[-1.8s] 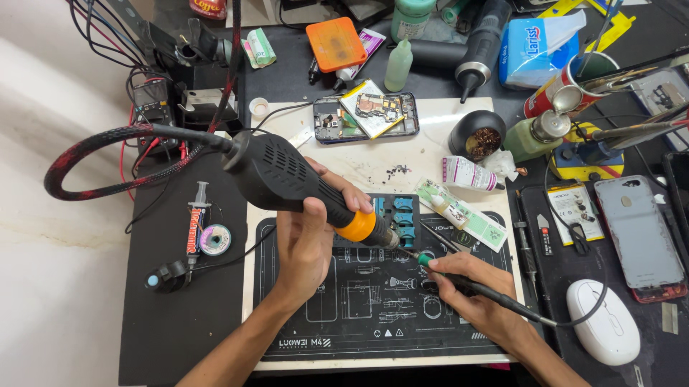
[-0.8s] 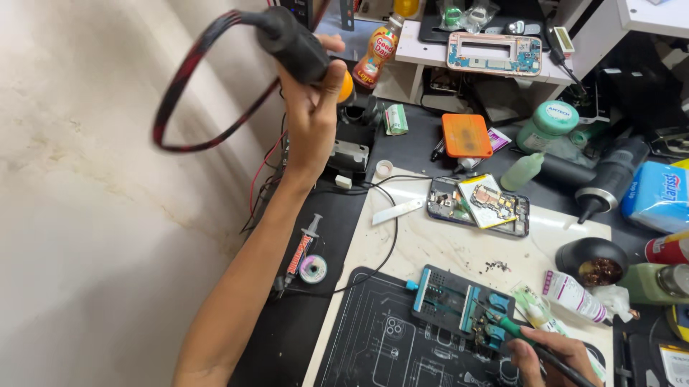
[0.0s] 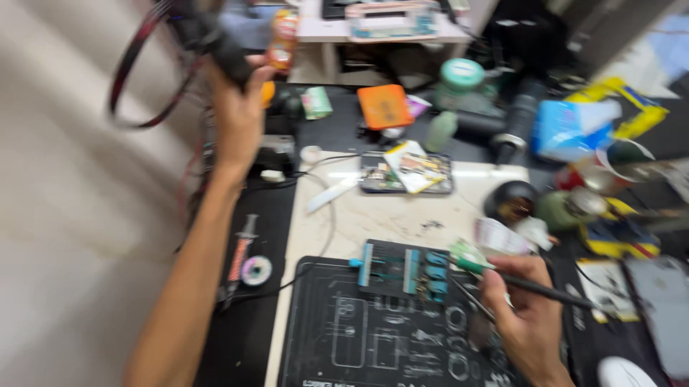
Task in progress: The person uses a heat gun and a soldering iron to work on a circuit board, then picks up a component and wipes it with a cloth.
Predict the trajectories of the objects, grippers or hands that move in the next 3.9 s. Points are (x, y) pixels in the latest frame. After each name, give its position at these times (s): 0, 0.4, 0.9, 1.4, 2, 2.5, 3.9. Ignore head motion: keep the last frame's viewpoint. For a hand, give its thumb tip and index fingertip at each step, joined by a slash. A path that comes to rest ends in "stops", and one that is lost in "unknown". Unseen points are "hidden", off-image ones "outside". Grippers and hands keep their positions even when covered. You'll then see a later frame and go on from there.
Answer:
soldering iron with green collar: (511, 279) (549, 292) hidden hidden outside outside hidden
left hand: (263, 64)/(242, 52) (317, 160)/(270, 119) (413, 235)/(407, 196) (420, 211)/(426, 185) (418, 200)/(427, 184) (393, 216)/(400, 198) (423, 272)/(422, 235)
right hand: (489, 277)/(494, 263) (522, 275)/(524, 265) outside outside outside outside (533, 231)/(540, 216)

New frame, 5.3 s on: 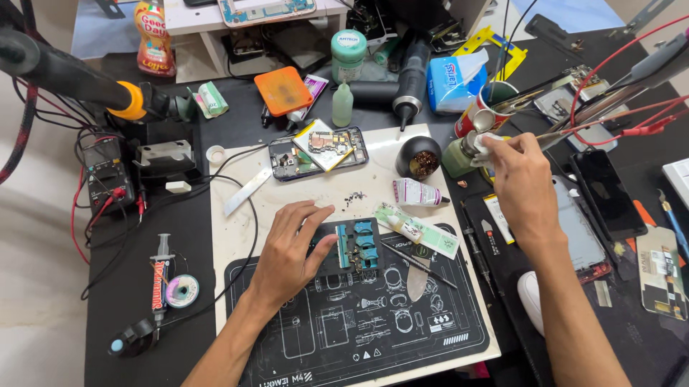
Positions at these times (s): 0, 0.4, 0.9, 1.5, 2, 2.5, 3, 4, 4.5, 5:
crumpled white cloth: (484, 151) (488, 149) (485, 148) (486, 150) (488, 148) (487, 151) (486, 157) (371, 266) stops
metal tweezers: (421, 267) (421, 267) (421, 267) (421, 267) (421, 267) (421, 267) (421, 267) (415, 264) (412, 262) (386, 272)
left hand: (336, 237)/(330, 208) (334, 234)/(326, 206) (314, 233)/(309, 210) (290, 254)/(286, 235) (282, 261)/(280, 246) stops
right hand: (493, 154)/(485, 137) (495, 154)/(483, 137) (494, 157)/(481, 139) (495, 156)/(481, 138) (496, 158)/(484, 144) (498, 157)/(486, 144) (496, 163)/(482, 146) (394, 289)/(369, 263) (421, 278)/(422, 257) (415, 294)/(394, 268)

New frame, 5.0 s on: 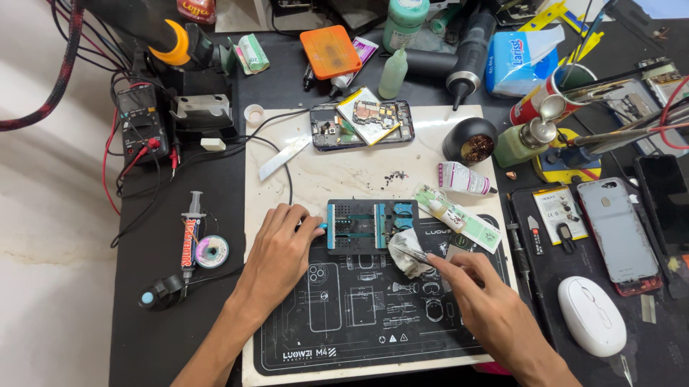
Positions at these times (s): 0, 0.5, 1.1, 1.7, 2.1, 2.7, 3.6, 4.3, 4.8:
crumpled white cloth: (408, 253) (408, 257) (409, 260) (430, 257) (413, 266) (407, 262) (408, 262) (406, 271) (421, 252)
metal tweezers: (424, 258) (421, 259) (428, 261) (450, 259) (430, 262) (427, 254) (429, 258) (428, 261) (448, 250)
right hand: (452, 284)/(435, 255) (450, 285)/(428, 255) (449, 281)/(428, 255) (473, 285)/(453, 258) (450, 283)/(429, 257) (447, 279)/(427, 253) (447, 282)/(428, 258) (445, 282)/(426, 258) (461, 274)/(442, 248)

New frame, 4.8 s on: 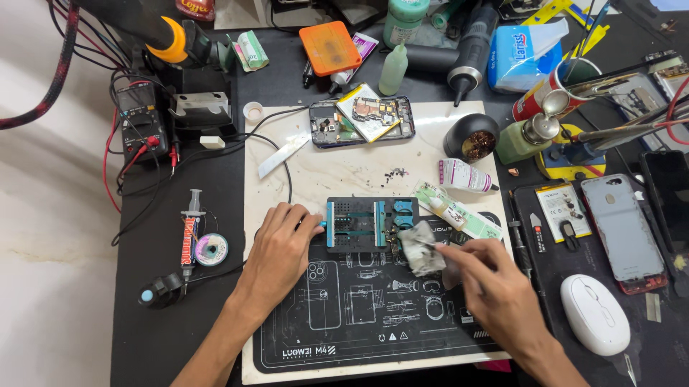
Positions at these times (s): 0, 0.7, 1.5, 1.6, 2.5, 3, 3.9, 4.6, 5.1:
crumpled white cloth: (421, 249) (411, 256) (430, 261) (436, 269) (417, 257) (403, 261) (424, 271) (565, 190) (557, 112)
metal tweezers: (444, 248) (422, 250) (449, 255) (457, 256) (488, 269) stops
left hand: (316, 231)/(318, 220) (316, 232)/(316, 224) (316, 230)/(316, 221) (316, 231)/(316, 223) (317, 229)/(317, 219) (316, 231)/(316, 218) (315, 232)/(317, 218) (354, 246)/(352, 217) (359, 252)/(361, 224)
right hand: (461, 271)/(442, 245) (444, 276)/(424, 252) (465, 269)/(452, 248) (469, 267)/(455, 248) (489, 296)/(487, 246) (441, 287)/(436, 254) (440, 306)/(425, 272) (553, 191)/(544, 186) (554, 117)/(558, 100)

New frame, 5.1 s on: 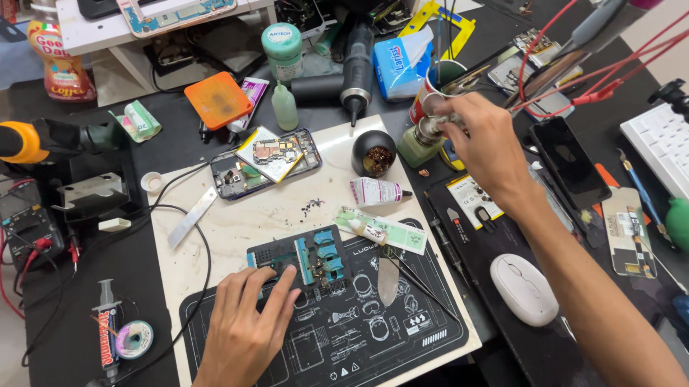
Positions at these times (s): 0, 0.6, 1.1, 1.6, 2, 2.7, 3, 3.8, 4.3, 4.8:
crumpled white cloth: (441, 120) (437, 127) (439, 128) (439, 131) (332, 276) (329, 283) (326, 282) (328, 280) (329, 280) (356, 273)
left hand: (295, 297)/(288, 269) (275, 291)/(268, 263) (244, 286)/(236, 265) (247, 291)/(242, 273) (245, 289)/(241, 273) (239, 294)/(243, 273) (245, 292)/(241, 284) (247, 292)/(242, 279) (239, 297)/(239, 270) (240, 312)/(239, 277)
right hand: (440, 125)/(439, 110) (445, 137)/(436, 125) (446, 137)/(438, 126) (446, 138)/(438, 125) (356, 292)/(336, 276) (355, 303)/(326, 281) (350, 303)/(324, 281) (353, 301)/(328, 280) (355, 309)/(326, 284) (376, 297)/(355, 271)

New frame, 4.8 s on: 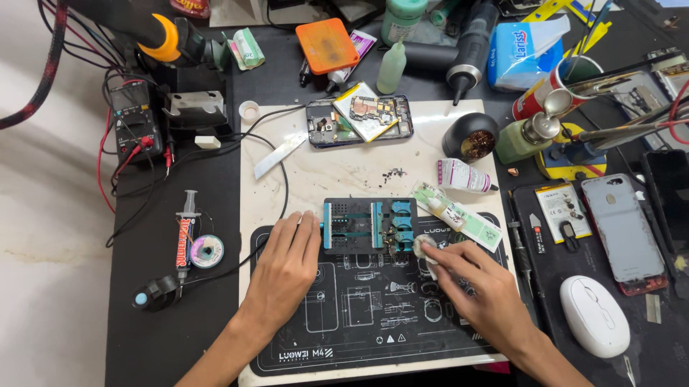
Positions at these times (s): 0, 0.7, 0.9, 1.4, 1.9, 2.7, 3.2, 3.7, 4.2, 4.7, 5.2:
crumpled white cloth: (424, 247) (389, 243) (389, 245) (430, 275) (426, 277) (412, 289) (420, 298) (443, 317) (447, 326) (448, 330) (452, 338)
small circuit board: (390, 240) (385, 234) (387, 236) (404, 251) (399, 251) (393, 267) (398, 272) (408, 296) (412, 304) (415, 308) (415, 313)
left hand: (303, 254)/(310, 221) (301, 266)/(309, 245) (302, 268)/(310, 249) (317, 264)/(320, 246) (386, 267)/(382, 242) (385, 277)/(388, 257) (385, 287)/(383, 260) (392, 307)/(388, 278) (396, 316)/(394, 284) (400, 320)/(401, 288) (401, 325)/(400, 291)
right hand: (437, 275)/(425, 244) (393, 268)/(390, 242) (396, 268)/(391, 243) (422, 255)/(416, 253) (425, 254)/(410, 249) (410, 273)/(408, 270) (425, 283)/(414, 274) (450, 300)/(433, 286) (451, 308)/(434, 296) (450, 311)/(434, 301) (451, 318)/(439, 309)

